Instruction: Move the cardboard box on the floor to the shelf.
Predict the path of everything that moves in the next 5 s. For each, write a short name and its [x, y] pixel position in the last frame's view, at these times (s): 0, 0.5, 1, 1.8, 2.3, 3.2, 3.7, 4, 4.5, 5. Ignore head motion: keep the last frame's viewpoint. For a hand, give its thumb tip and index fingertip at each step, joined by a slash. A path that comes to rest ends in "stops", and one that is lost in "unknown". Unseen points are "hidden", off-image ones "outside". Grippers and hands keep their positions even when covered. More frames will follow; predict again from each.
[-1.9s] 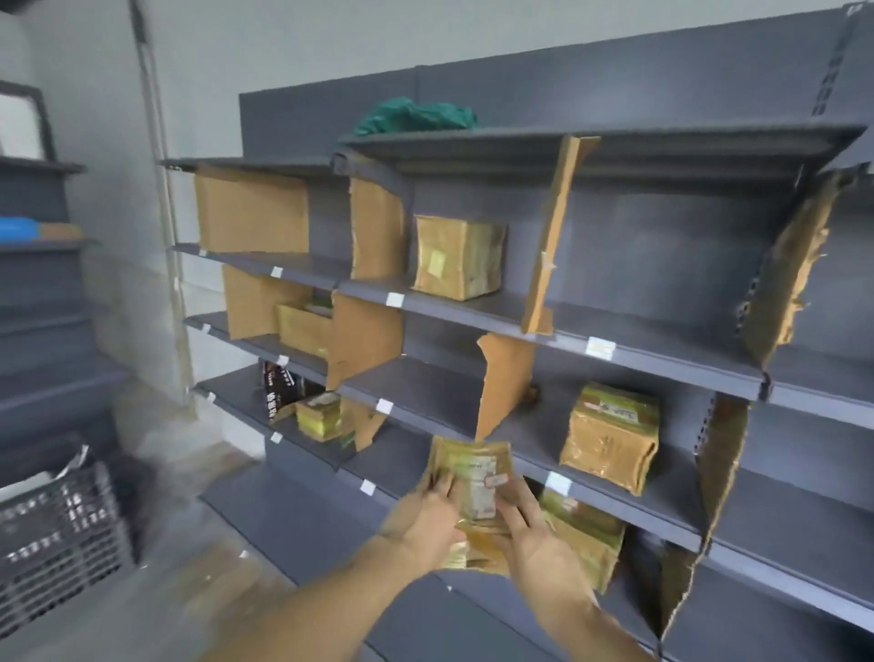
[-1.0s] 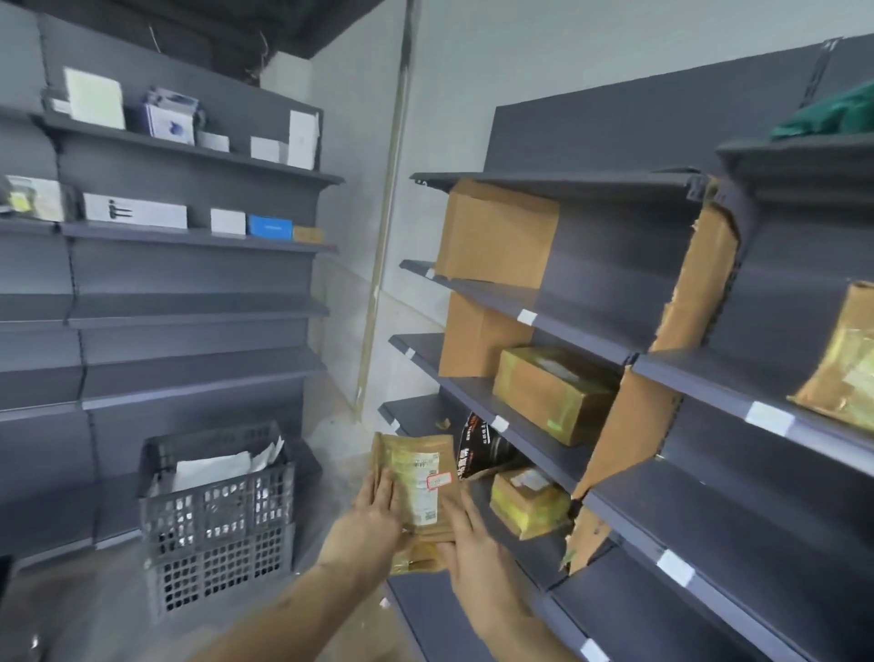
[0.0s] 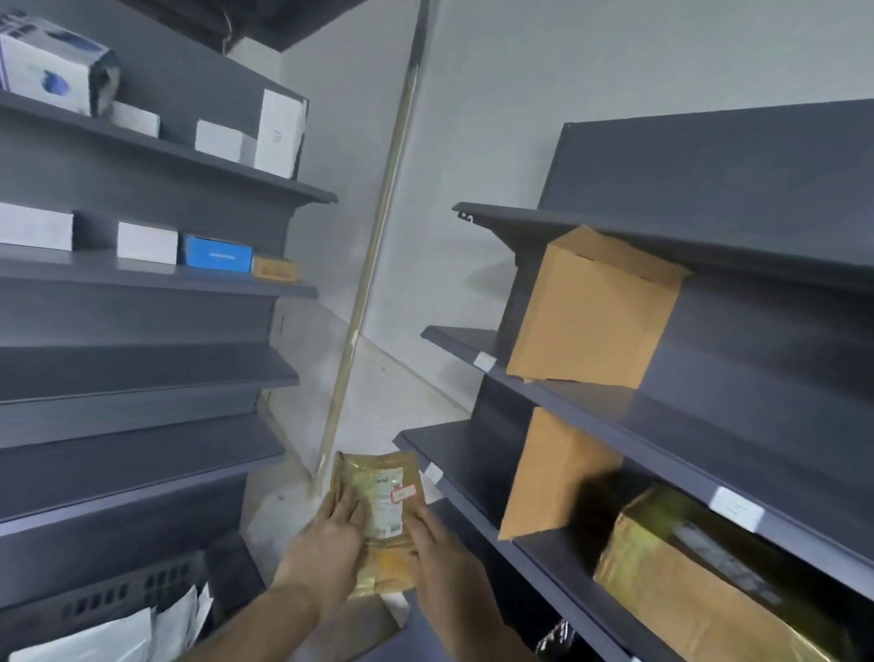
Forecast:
small yellow-taped parcel: [377, 520] [407, 338] [471, 283] [491, 324] [475, 311] hidden hidden hidden hidden hidden
left hand: [355, 536]/[365, 476] [395, 356]/[398, 324] [464, 291]/[471, 267] [484, 321]/[492, 309] [464, 325]/[472, 304] outside unknown
right hand: [400, 560]/[399, 514] [428, 369]/[425, 335] [481, 292]/[487, 271] [507, 324]/[507, 317] [474, 327]/[486, 300] unknown

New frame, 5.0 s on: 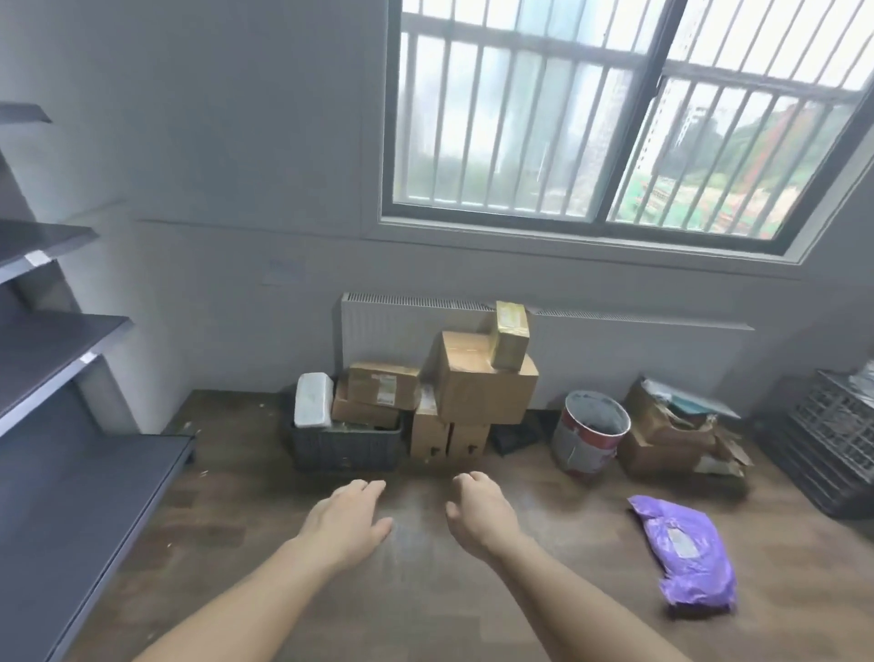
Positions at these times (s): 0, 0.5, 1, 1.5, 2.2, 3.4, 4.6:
tall narrow yellow-taped box: [509, 336] [509, 336] [509, 336] [509, 336] [510, 334] [507, 308] [357, 266]
left hand: [392, 511]/[385, 474] [436, 357]/[434, 345] [490, 318]/[490, 309] [495, 308]/[496, 298] [509, 336]/[504, 309] [509, 310]/[497, 285] [395, 282]/[362, 235]
right hand: [452, 498]/[456, 491] [472, 364]/[473, 361] [509, 323]/[515, 319] [518, 316]/[522, 311] [512, 342]/[524, 318] [513, 311]/[520, 291] [398, 277]/[389, 241]

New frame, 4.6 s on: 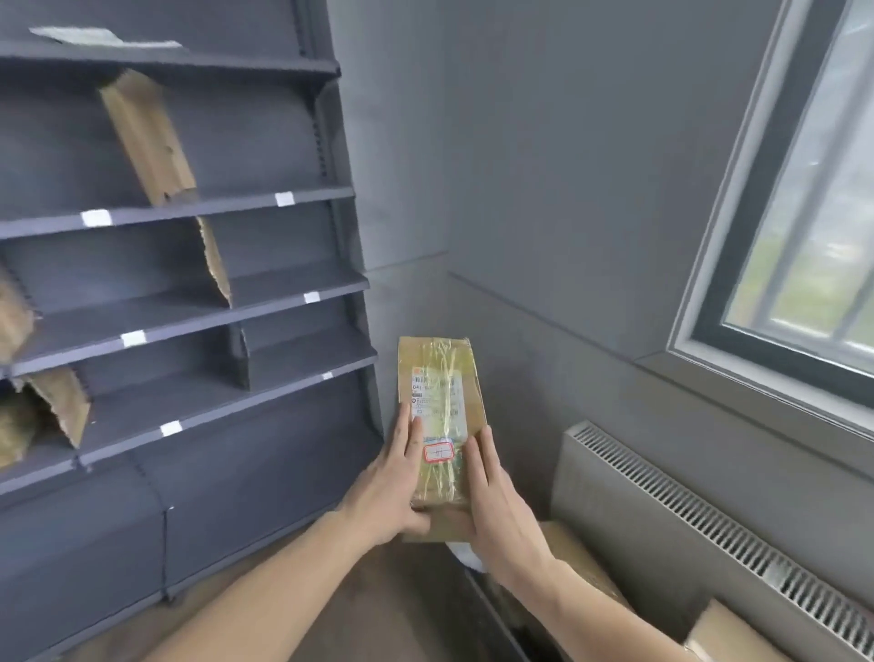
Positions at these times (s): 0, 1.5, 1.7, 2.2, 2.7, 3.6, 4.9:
tall narrow yellow-taped box: [440, 434] outside outside outside hidden hidden hidden
left hand: [440, 509]/[414, 402] outside outside unknown
right hand: [461, 500]/[476, 428] outside outside outside unknown

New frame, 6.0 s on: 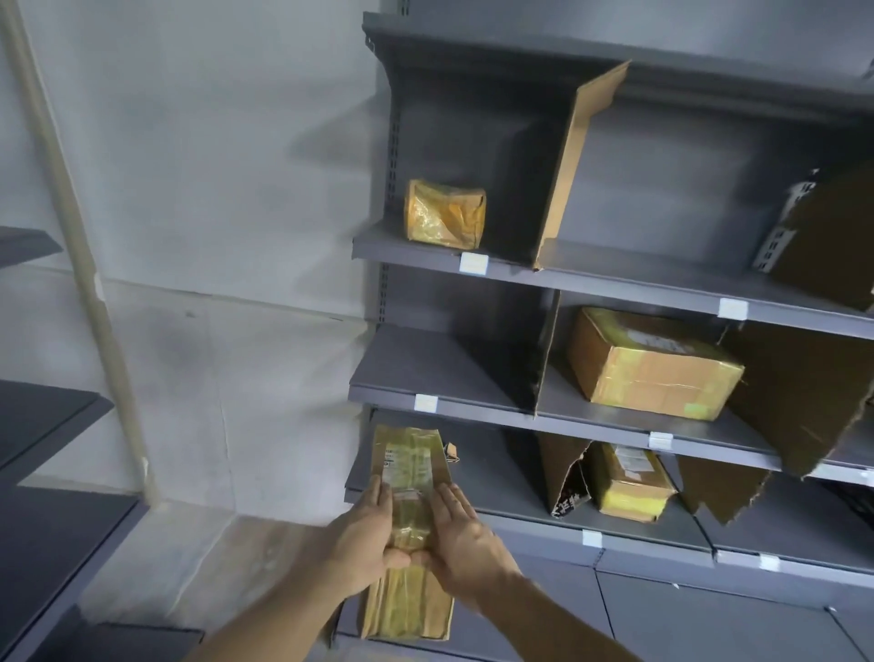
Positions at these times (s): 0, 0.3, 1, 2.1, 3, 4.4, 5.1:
tall narrow yellow-taped box: [410, 525] [412, 530] [419, 506] [449, 357] [455, 338] [457, 338] hidden
left hand: [418, 543]/[391, 466] [420, 550]/[396, 469] [424, 529]/[403, 448] [454, 372]/[436, 316] [455, 333]/[443, 289] [556, 455]/[553, 443] outside
right hand: [412, 546]/[433, 477] [413, 551]/[436, 479] [412, 532]/[442, 466] [452, 371]/[468, 331] [457, 336]/[469, 321] [615, 466]/[625, 467] outside

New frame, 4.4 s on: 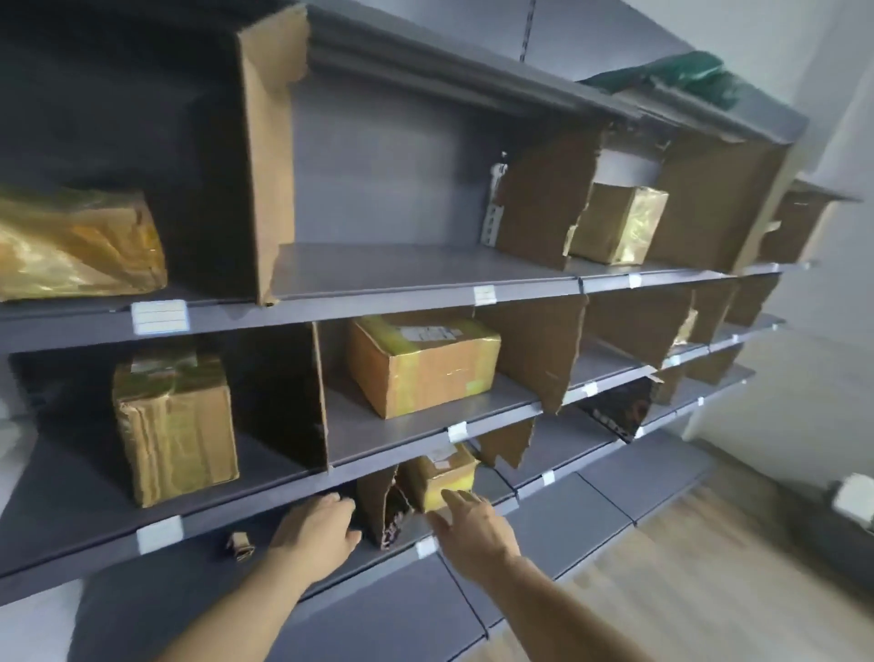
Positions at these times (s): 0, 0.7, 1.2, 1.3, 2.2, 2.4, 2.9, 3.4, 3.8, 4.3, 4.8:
left hand: [365, 524]/[358, 504] [814, 601]/[795, 592] outside outside outside outside outside outside outside outside outside
right hand: [430, 506]/[439, 494] outside outside outside outside outside outside outside outside outside outside

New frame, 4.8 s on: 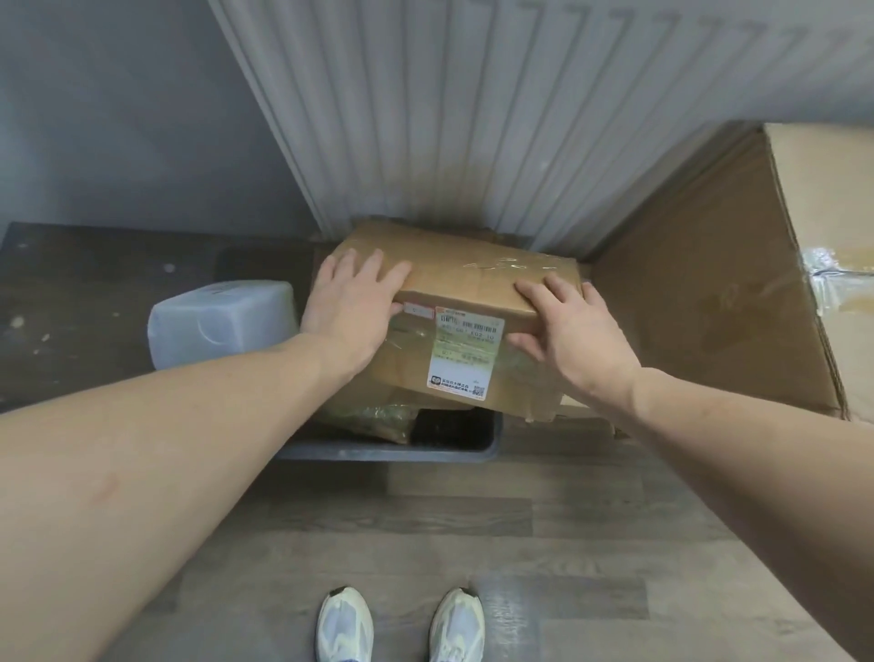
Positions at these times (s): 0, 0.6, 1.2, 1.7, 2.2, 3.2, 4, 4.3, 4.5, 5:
brown cardboard box with shipping label: [457, 325] [463, 349] [502, 332] hidden hidden hidden hidden hidden hidden hidden
left hand: [399, 296]/[405, 255] [404, 306]/[403, 241] [53, 603]/[104, 83] unknown
right hand: [508, 331]/[522, 284] [550, 355]/[553, 299] outside/[771, 177] unknown

